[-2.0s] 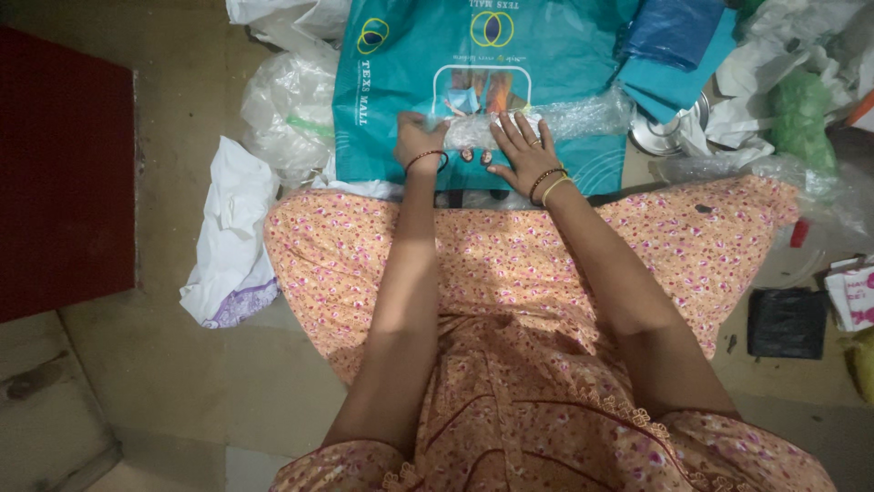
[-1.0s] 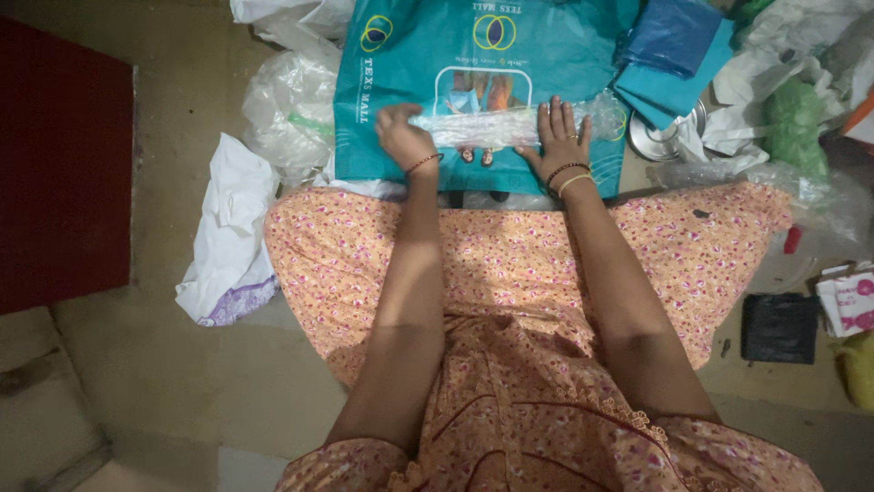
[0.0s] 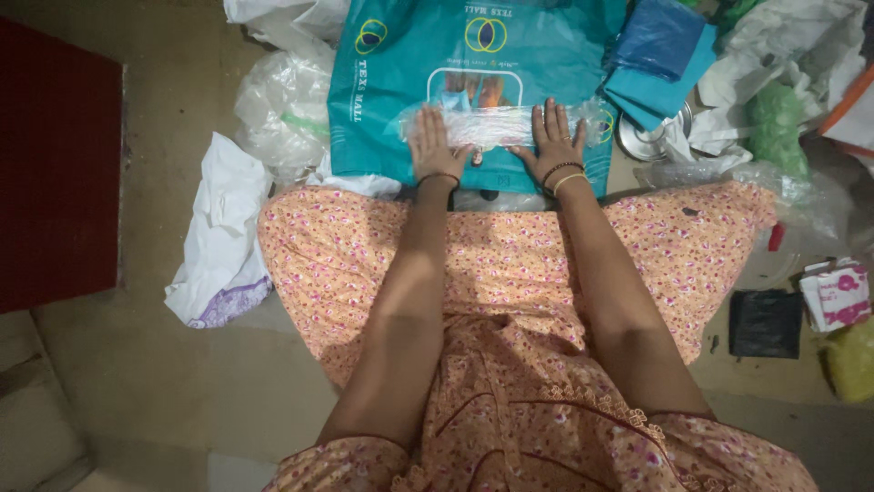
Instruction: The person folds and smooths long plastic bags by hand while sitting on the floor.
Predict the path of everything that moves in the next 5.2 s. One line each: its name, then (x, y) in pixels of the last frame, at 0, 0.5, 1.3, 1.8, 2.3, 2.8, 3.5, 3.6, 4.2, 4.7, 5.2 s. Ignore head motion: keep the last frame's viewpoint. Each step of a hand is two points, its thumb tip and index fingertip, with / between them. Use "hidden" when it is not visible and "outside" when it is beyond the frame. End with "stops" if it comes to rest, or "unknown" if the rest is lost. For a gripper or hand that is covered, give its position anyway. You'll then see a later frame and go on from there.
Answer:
left hand: (474, 147)/(433, 110) (471, 141)/(449, 101) (482, 146)/(464, 110) (496, 147)/(482, 107) (495, 154)/(489, 120) (498, 159)/(489, 117) stops
right hand: (511, 148)/(538, 105) (533, 133)/(556, 105) (480, 153)/(503, 110) (503, 146)/(518, 112) (480, 157)/(492, 117) (550, 127)/(557, 96) (576, 134)/(586, 127) (585, 131)/(596, 122) (575, 135)/(596, 78) (587, 121)/(591, 116) (566, 143)/(580, 117)

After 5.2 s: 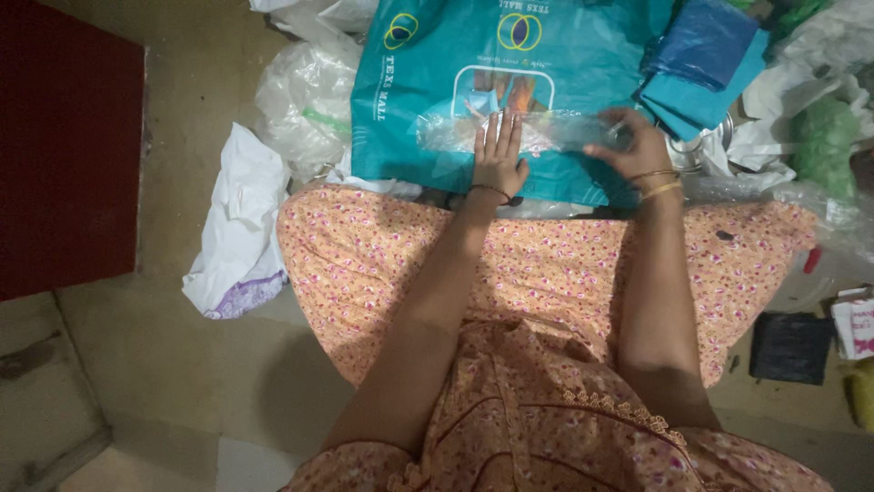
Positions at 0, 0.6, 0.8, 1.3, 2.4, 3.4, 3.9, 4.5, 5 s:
long clear crinkled plastic bag: (526, 133) (527, 132) (527, 132) (532, 130) (517, 130) (544, 139) (543, 130) (508, 129) (510, 139)
left hand: (524, 161)/(517, 117) (524, 162)/(516, 117) (525, 162)/(518, 117) (519, 162)/(515, 118) (483, 139)/(440, 111) (480, 165)/(453, 163) (477, 125)/(493, 123) (492, 128)/(503, 121) (501, 122)/(499, 121)
right hand: (597, 145)/(612, 120) (629, 115)/(640, 114) (631, 119)/(643, 116) (532, 156)/(537, 111) (548, 149)/(584, 115) (519, 172)/(528, 134) (511, 168)/(512, 151) (507, 170)/(505, 174) (515, 155)/(526, 147)

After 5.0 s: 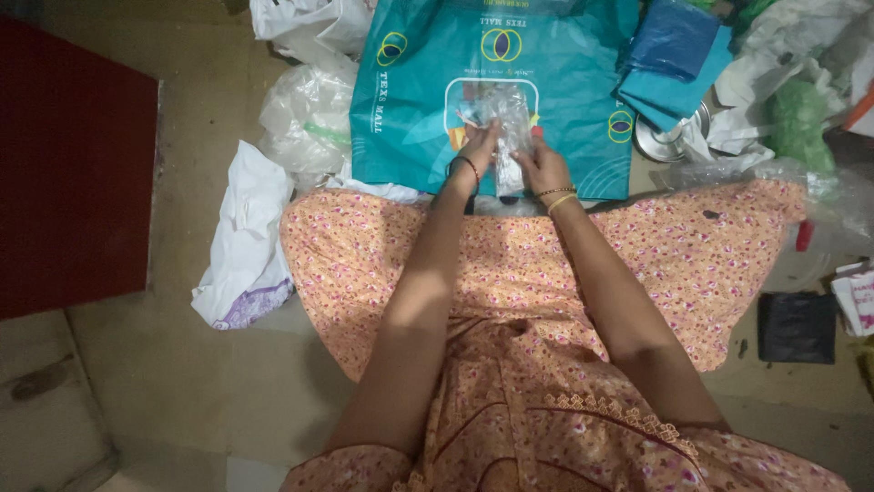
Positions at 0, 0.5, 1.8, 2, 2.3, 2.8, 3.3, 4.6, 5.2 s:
left hand: (498, 124)/(495, 123) (502, 135)/(481, 141) (500, 130)/(484, 112) (497, 131)/(480, 110) (498, 119)/(481, 93) (511, 134)/(502, 118) (512, 145)/(510, 131) (517, 148)/(506, 139) (518, 150)/(511, 141)
right hand: (513, 154)/(524, 145) (510, 156)/(527, 145) (507, 160)/(524, 128) (509, 168)/(517, 153) (518, 172)/(519, 156) (517, 154)/(520, 142) (531, 150)/(535, 137) (526, 150)/(525, 133) (521, 156)/(529, 144)

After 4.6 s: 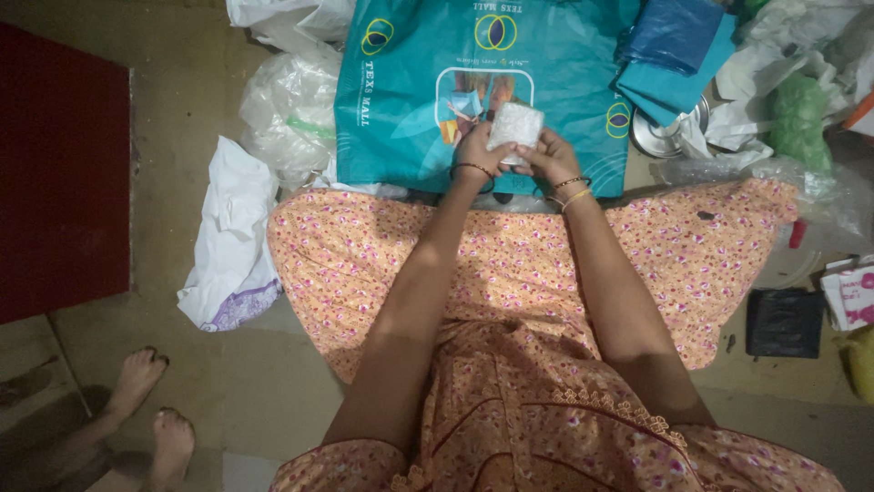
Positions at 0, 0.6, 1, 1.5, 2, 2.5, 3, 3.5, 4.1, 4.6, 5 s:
long clear crinkled plastic bag: (515, 131) (518, 139) (521, 140) (525, 165) (527, 168) (518, 134) (506, 151) (503, 150) (524, 130) (503, 130) (513, 129)
left hand: (513, 145)/(502, 136) (514, 147)/(507, 138) (511, 150)/(503, 148) (520, 171)/(517, 156) (527, 176)/(527, 168) (511, 146)/(504, 132) (508, 136)/(494, 127) (472, 114)/(478, 127) (517, 145)/(513, 149) (501, 140)/(500, 133) (508, 126)/(494, 122)
right hand: (522, 147)/(521, 129) (516, 153)/(524, 141) (513, 157)/(519, 138) (526, 147)/(529, 139) (540, 133)/(543, 139) (519, 148)/(522, 132) (505, 171)/(505, 147) (509, 170)/(509, 144) (524, 149)/(533, 132) (528, 151)/(531, 106) (522, 145)/(526, 125)

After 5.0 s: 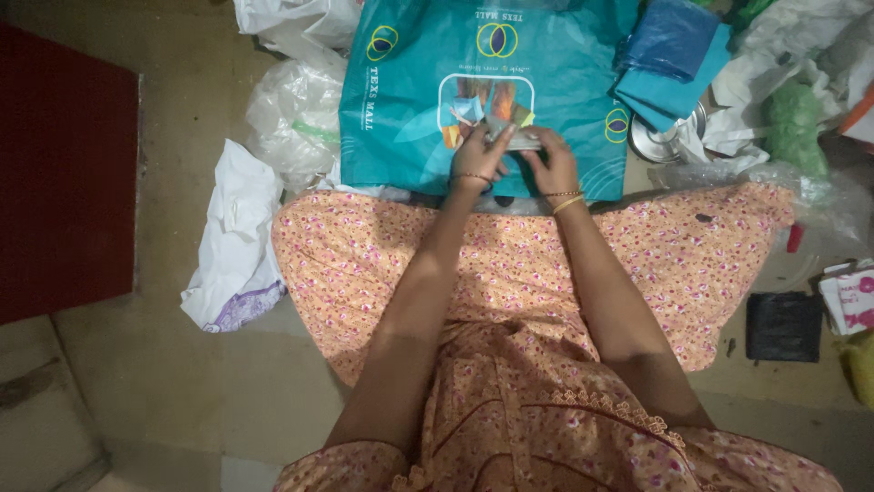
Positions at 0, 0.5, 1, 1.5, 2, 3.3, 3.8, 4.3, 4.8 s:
long clear crinkled plastic bag: (513, 135) (516, 148) (509, 155) (509, 156) (511, 161) (594, 87) (743, 94) (719, 106) (721, 124)
left hand: (509, 132)/(495, 129) (520, 149)/(501, 129) (514, 146)/(494, 141) (511, 147)/(495, 137) (513, 155)/(501, 137) (498, 134)/(481, 121) (503, 141)/(490, 125) (491, 142)/(479, 130) (358, 70)/(351, 61)
right hand: (523, 151)/(527, 131) (527, 148)/(527, 142) (516, 156)/(523, 146) (520, 153)/(529, 132) (521, 153)/(532, 128) (599, 108)/(606, 106) (726, 114)/(748, 100) (666, 111)/(702, 83) (586, 137)/(586, 127)

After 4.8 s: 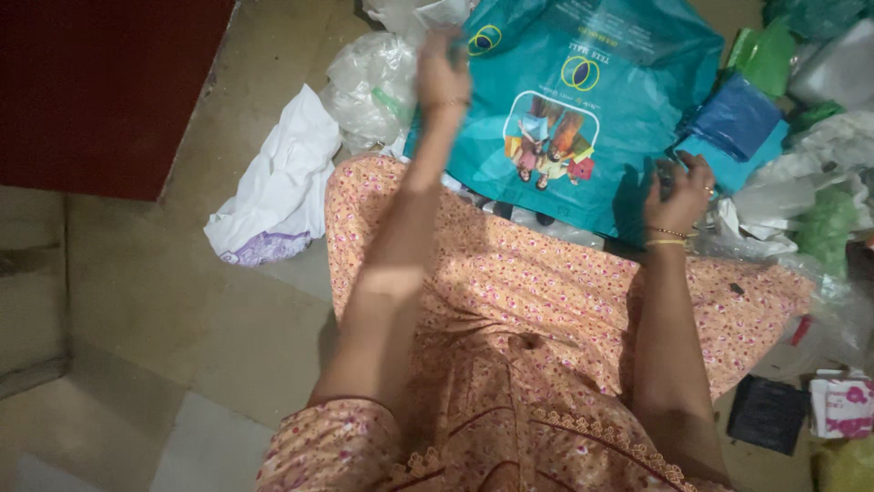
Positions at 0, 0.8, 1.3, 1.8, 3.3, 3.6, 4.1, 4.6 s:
small translucent plastic bag: (371, 93) (369, 82) (368, 81) (471, 81) (546, 164) (513, 117) (543, 114) (567, 103)
large clear plastic bag: (367, 77) (363, 66) (362, 65) (462, 55) (582, 173) (786, 155) (866, 188) outside
left hand: (461, 46)/(456, 35) (390, 77)/(376, 67) (398, 101)/(389, 83) (422, 27)/outside (494, 103)/(492, 91) (430, 81)/(428, 67) (466, 88)/(454, 67) (515, 118)/(499, 89)
right hand: (657, 178)/(661, 168) (652, 181)/(655, 175) (654, 180)/(656, 172) (631, 173)/(648, 156) (641, 186)/(657, 177) (810, 213)/(813, 208) outside (606, 133)/(654, 101)

